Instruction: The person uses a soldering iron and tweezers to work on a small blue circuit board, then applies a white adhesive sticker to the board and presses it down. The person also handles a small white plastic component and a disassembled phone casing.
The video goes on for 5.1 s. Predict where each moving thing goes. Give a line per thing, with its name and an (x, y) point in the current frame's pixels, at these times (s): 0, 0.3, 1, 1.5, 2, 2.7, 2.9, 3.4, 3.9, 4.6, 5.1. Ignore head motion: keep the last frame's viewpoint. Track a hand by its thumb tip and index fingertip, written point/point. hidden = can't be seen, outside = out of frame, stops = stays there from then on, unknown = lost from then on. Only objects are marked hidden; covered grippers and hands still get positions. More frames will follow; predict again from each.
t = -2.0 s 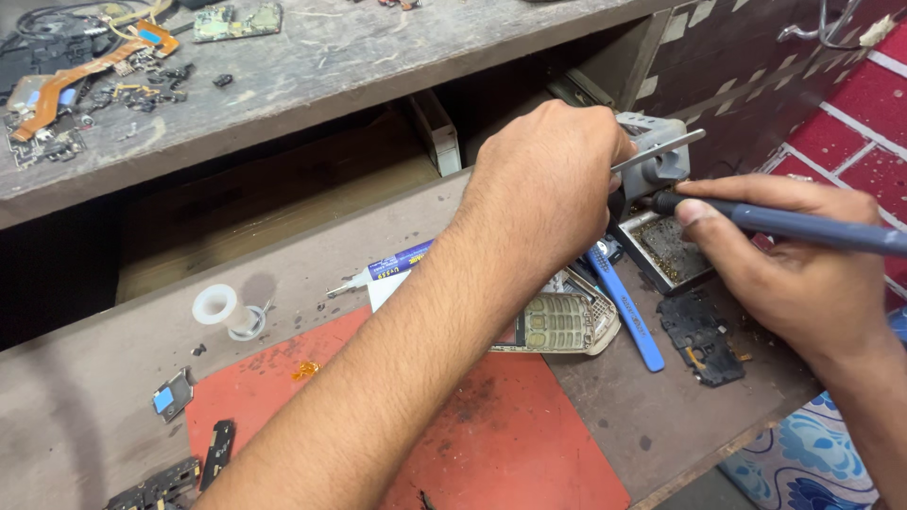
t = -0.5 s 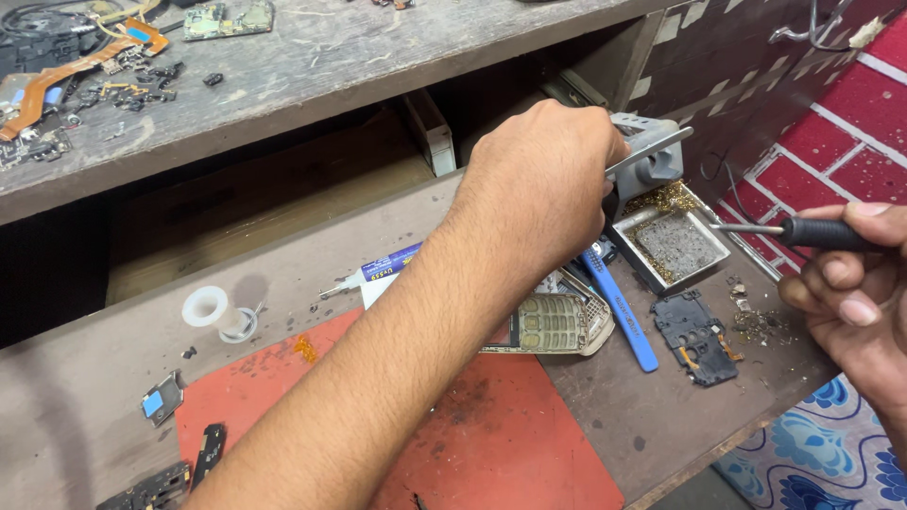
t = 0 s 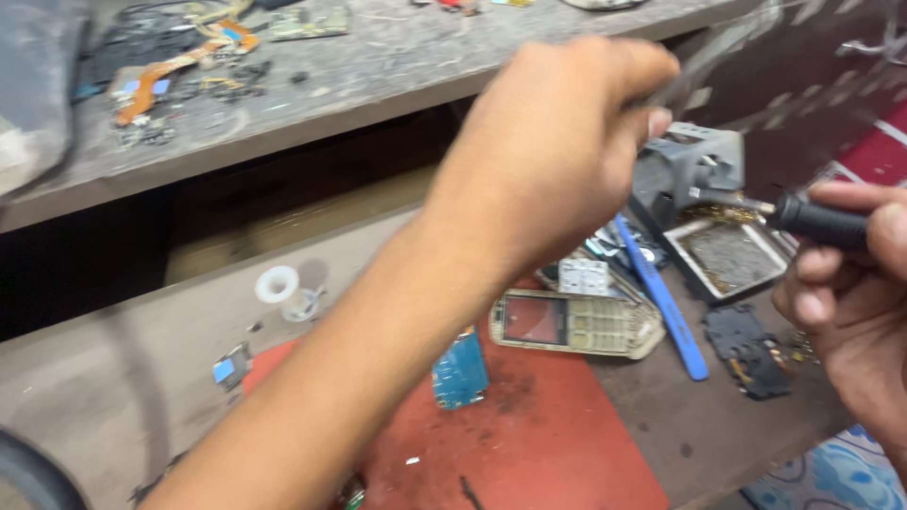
blue-handled soldering iron: (842, 228) (769, 244) (634, 282) (584, 293) (575, 302) (575, 301) (580, 284) (587, 286) (580, 350) (561, 360) (554, 366)
metal tweezers: (677, 82) (351, 86) (283, 257) (318, 319) (347, 326) (272, 294) (245, 288) (178, 240) (332, 294) (346, 304) (351, 298)
white plastic solder wire spool: (288, 293) (288, 287) (288, 276) (314, 354) (343, 357) (290, 314) (245, 302) stops
left hand: (659, 112)/(671, 91) (366, 130)/(392, 133) (293, 292)/(292, 261) (319, 356)/(331, 268) (339, 363)/(352, 281) (278, 327)/(275, 251) (247, 315)/(240, 271) (171, 322)/(150, 243) (351, 321)/(341, 317) (361, 326)/(366, 317) (367, 325)/(370, 318)
right hand: (892, 234)/(856, 234) (785, 271)/(782, 228) (661, 258)/(631, 298) (605, 277)/(587, 309) (596, 287)/(569, 310) (595, 283)/(562, 298) (587, 284)/(560, 263) (594, 287)/(571, 261) (531, 360)/(522, 326) (514, 365)/(509, 340) (507, 374)/(494, 348)

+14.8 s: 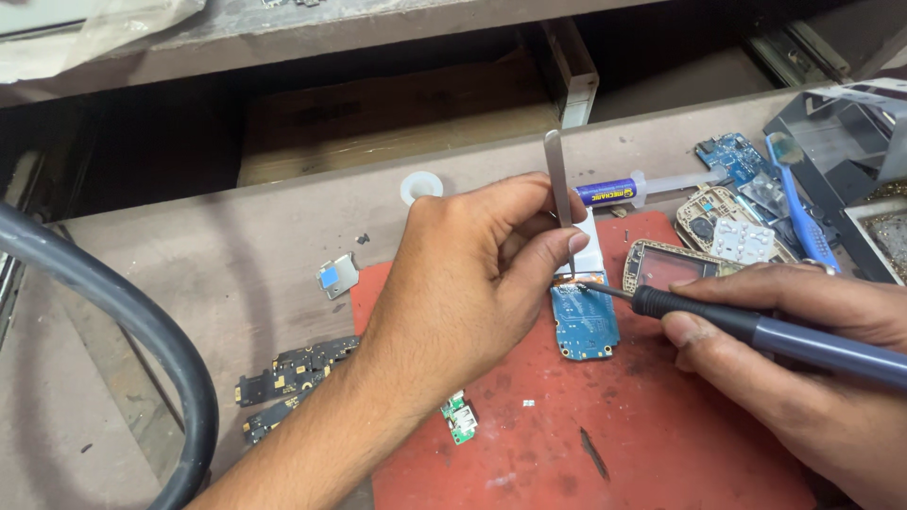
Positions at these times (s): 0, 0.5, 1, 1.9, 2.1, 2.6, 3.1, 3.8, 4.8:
right hand: (680, 323)/(669, 290) (682, 324)/(673, 293) (676, 330)/(672, 292) (677, 324)/(668, 286) (674, 330)/(662, 296) (679, 328)/(674, 297) (682, 326)/(675, 289) (694, 331)/(688, 297) (694, 328)/(687, 297)

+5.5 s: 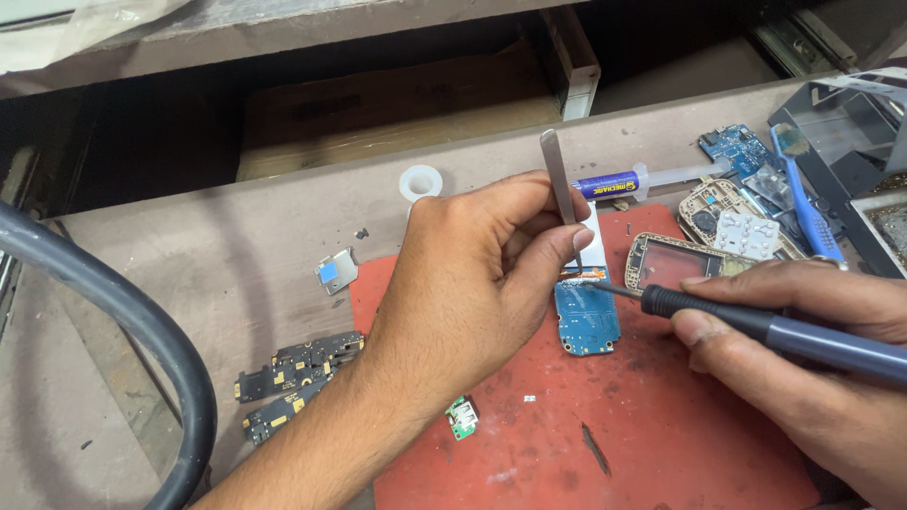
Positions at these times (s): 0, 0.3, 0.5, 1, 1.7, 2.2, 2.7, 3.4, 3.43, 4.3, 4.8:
right hand: (690, 325)/(682, 293) (686, 324)/(681, 292) (694, 321)/(686, 289) (692, 323)/(684, 290) (695, 320)/(686, 292) (696, 319)/(693, 292) (693, 325)/(694, 296) stops

